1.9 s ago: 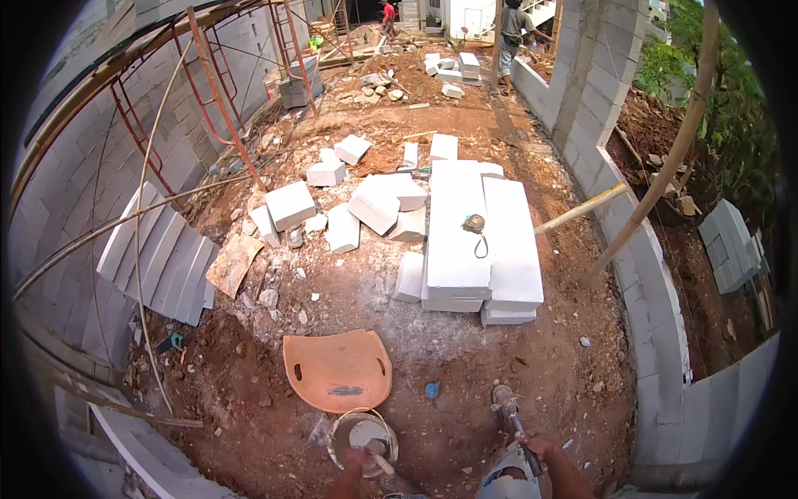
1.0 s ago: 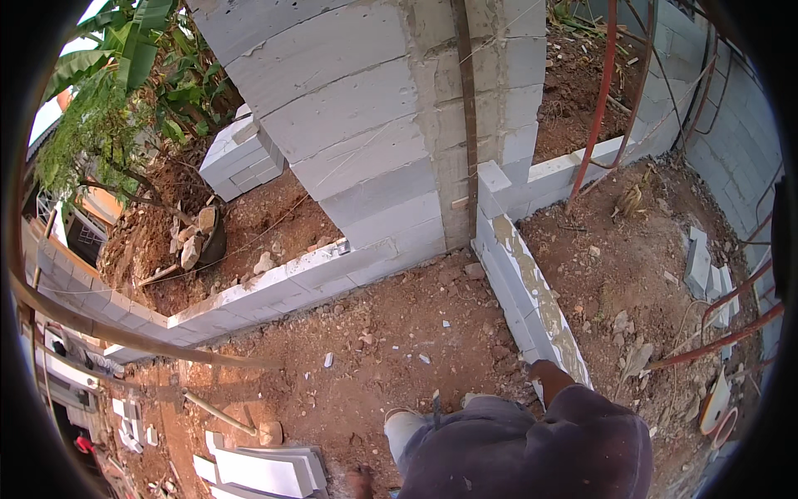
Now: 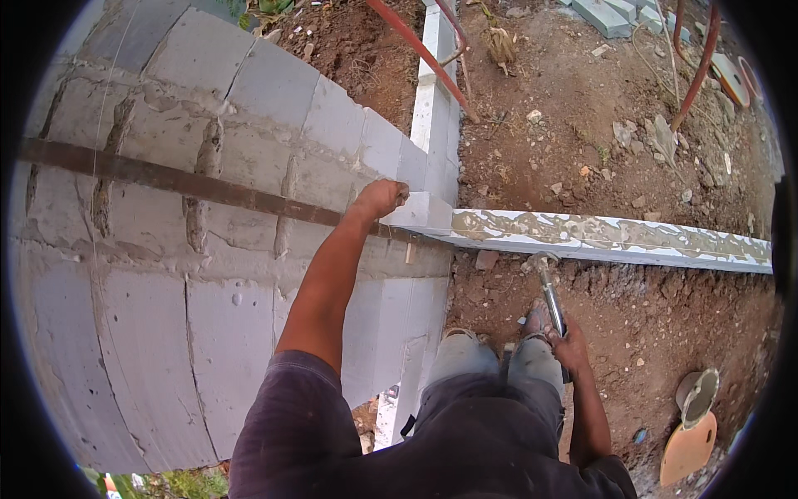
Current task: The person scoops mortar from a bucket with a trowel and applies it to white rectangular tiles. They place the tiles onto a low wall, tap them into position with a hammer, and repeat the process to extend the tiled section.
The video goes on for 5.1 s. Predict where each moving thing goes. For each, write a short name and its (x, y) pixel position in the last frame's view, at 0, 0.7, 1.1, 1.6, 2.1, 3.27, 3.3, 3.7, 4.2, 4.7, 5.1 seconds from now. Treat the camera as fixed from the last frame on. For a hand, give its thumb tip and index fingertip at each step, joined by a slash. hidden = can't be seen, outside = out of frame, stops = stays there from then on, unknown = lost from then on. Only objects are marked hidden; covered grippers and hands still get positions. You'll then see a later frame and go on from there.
steel claw hammer: (550, 294) (448, 255) (430, 239) (419, 241) (424, 240) (419, 250) (420, 247) (418, 247) (433, 240) (491, 250) (484, 263)
left hand: (401, 202)/(401, 197) (398, 210)/(399, 208) (398, 209)/(399, 205) (393, 208)/(393, 206) (393, 210)/(391, 206) stops
right hand: (547, 333)/(556, 319) (438, 284)/(451, 274) (419, 255)/(430, 251) (410, 261)/(422, 257) (415, 260)/(431, 254) (419, 265)/(435, 258) (411, 269)/(426, 260) (409, 270)/(422, 265) (418, 262)/(432, 257) (438, 253)/(448, 252) (427, 260)/(438, 256)

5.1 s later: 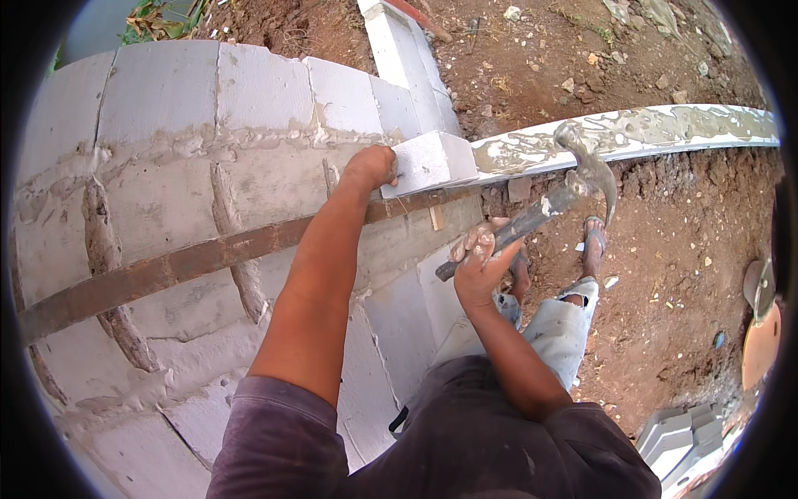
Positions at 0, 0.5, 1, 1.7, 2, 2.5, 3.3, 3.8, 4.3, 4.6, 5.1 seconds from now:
steel claw hammer: (542, 212) (437, 222) (510, 154) (401, 112) (432, 162) (399, 133) (402, 144) (419, 159) (397, 154) (437, 148) (421, 131)
metal nail: (400, 175) (396, 181) (378, 186) stops
left hand: (390, 183)/(387, 176) (388, 189)/(383, 175) (462, 197)/(468, 204) (440, 209)/(455, 227) (447, 215)/(460, 231) (419, 169)/(440, 193) (415, 170)/(434, 186) (423, 177)/(443, 195) (420, 178)/(441, 203) (442, 184)/(465, 215) (433, 165)/(456, 185)
right hand: (463, 234)/(475, 222) (434, 255)/(444, 249) (538, 203)/(541, 180) (444, 121)/(436, 107) (471, 154)/(463, 137) (447, 128)/(425, 118) (432, 135)/(426, 122) (453, 142)/(442, 126) (439, 145)/(428, 135) (482, 133)/(465, 120) (474, 123)/(462, 112)

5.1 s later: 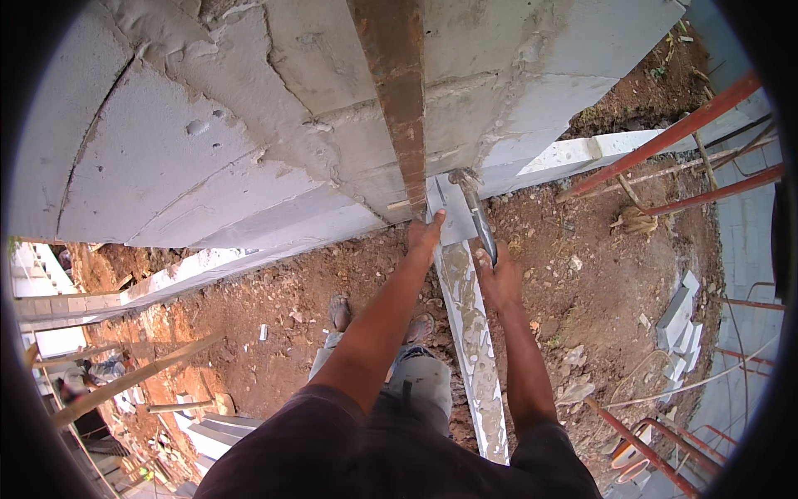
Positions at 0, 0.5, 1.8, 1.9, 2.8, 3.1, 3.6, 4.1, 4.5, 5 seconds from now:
steel claw hammer: (479, 217) (457, 212) (470, 231) (454, 237) (469, 228) (455, 209) (449, 225) (388, 340) (355, 291) (360, 273)
left hand: (445, 212)/(425, 224) (443, 200)/(423, 204) (425, 219)/(398, 232) (415, 238)/(389, 250) (438, 201)/(412, 214) (433, 197)/(418, 208) (441, 202)/(420, 210) (428, 201)/(408, 208) (297, 331)/(288, 313) (294, 298)/(292, 279)
right hand: (484, 266)/(493, 255) (470, 245)/(483, 234) (476, 268)/(488, 255) (469, 272)/(480, 262) (474, 268)/(485, 257) (472, 244)/(481, 229) (468, 254)/(480, 247) (409, 381)/(415, 370) (368, 331)/(373, 322) (384, 395)/(389, 391)

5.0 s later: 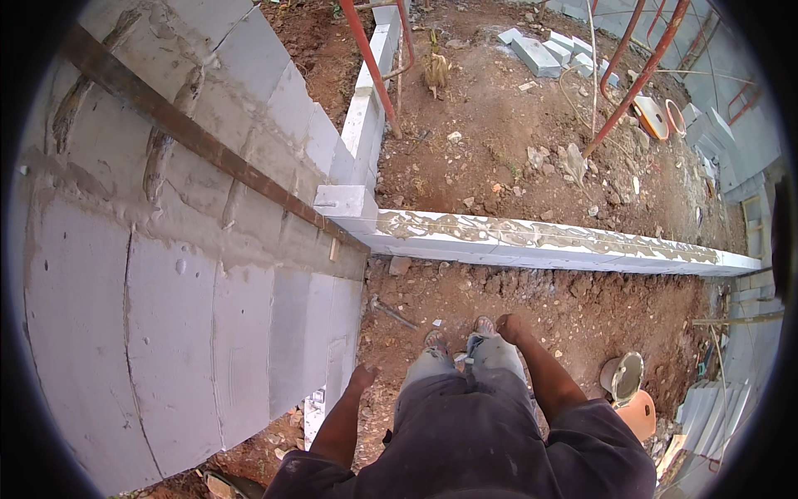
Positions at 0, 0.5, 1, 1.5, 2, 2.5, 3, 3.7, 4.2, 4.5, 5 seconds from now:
white rectangular block: hidden hidden hidden outside outside outside outside outside outside outside (624, 468)
left hand: (379, 370)/(366, 366) (425, 423)/(418, 422) (410, 412)/(408, 412) (378, 365)/(375, 365) (501, 341)/(490, 335) (583, 293)/(571, 284) (663, 350)/(659, 345) (602, 483)/(602, 476) outside (599, 497)/(586, 489) (667, 447)/(657, 434)
right hand: (497, 328)/(498, 323) (420, 233)/(418, 232) (410, 281)/(399, 264) (542, 386)/(548, 381) (502, 439)/(496, 433) (565, 442)/(557, 442) (559, 489)/(549, 493) outside outside outside (640, 463)/(621, 462)

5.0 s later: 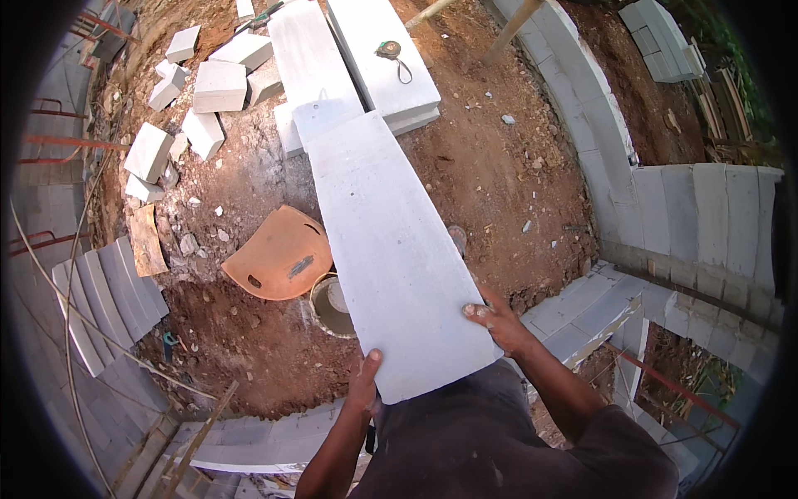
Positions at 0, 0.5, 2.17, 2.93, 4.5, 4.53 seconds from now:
mortar trowel: (362, 312) (362, 312) (368, 299) (394, 268) (461, 287) (460, 291)
mortar bucket: (333, 307) (333, 307) (362, 296) (377, 260) (368, 271) (368, 271)
white rectangular block: (399, 256) (451, 291) (445, 315) (445, 315) (442, 294) (443, 295)
left hand: (376, 351)/(378, 335) (415, 285)/(430, 292) (350, 320)/(345, 323) (367, 270)/(354, 263) (405, 308)/(397, 292) (403, 309)/(396, 294)
right hand: (462, 308)/(464, 278) (473, 268)/(463, 281) (384, 313)/(383, 305) (411, 264)/(408, 257) (507, 302)/(507, 289) (505, 305)/(505, 292)

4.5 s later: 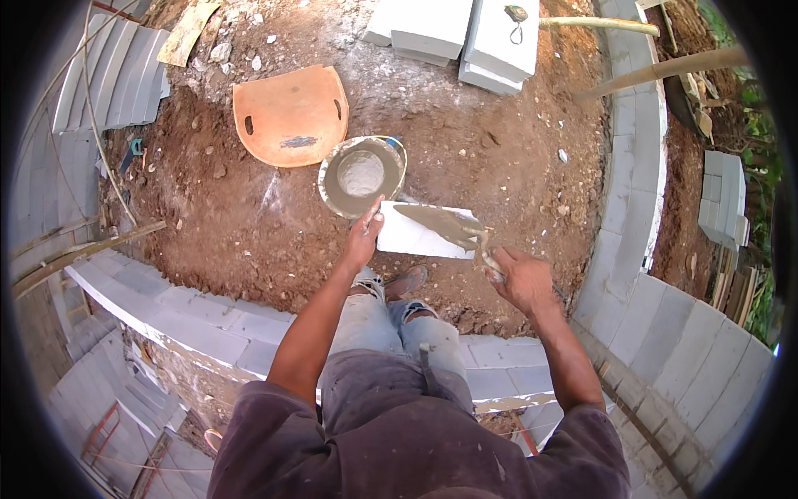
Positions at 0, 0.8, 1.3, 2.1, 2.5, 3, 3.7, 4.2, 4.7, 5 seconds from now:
mortar trowel: (451, 228) (457, 218) (378, 159) (451, 177) hidden hidden hidden hidden hidden hidden
white rectangular block: (421, 236) (425, 229) (429, 226) (437, 259) (444, 220) (479, 248) outside (518, 473) (528, 425) (530, 413)
left hand: (378, 213)/(380, 198) (373, 234)/(373, 208) (385, 258)/(384, 210) (460, 283)/(450, 242) (500, 184)/(491, 191) (507, 200)/(498, 205) (585, 483)/(566, 477) (556, 450)/(537, 446) (548, 405)/(537, 397) (551, 401)/(537, 389)
right hand: (490, 272)/(498, 259) (494, 272)/(500, 252) (421, 168)/(422, 152) (391, 266)/(415, 271) (402, 233)/(417, 248) (447, 273)/(460, 288) outside (523, 488)/outside (547, 434)/(556, 444) (549, 420)/(557, 429)

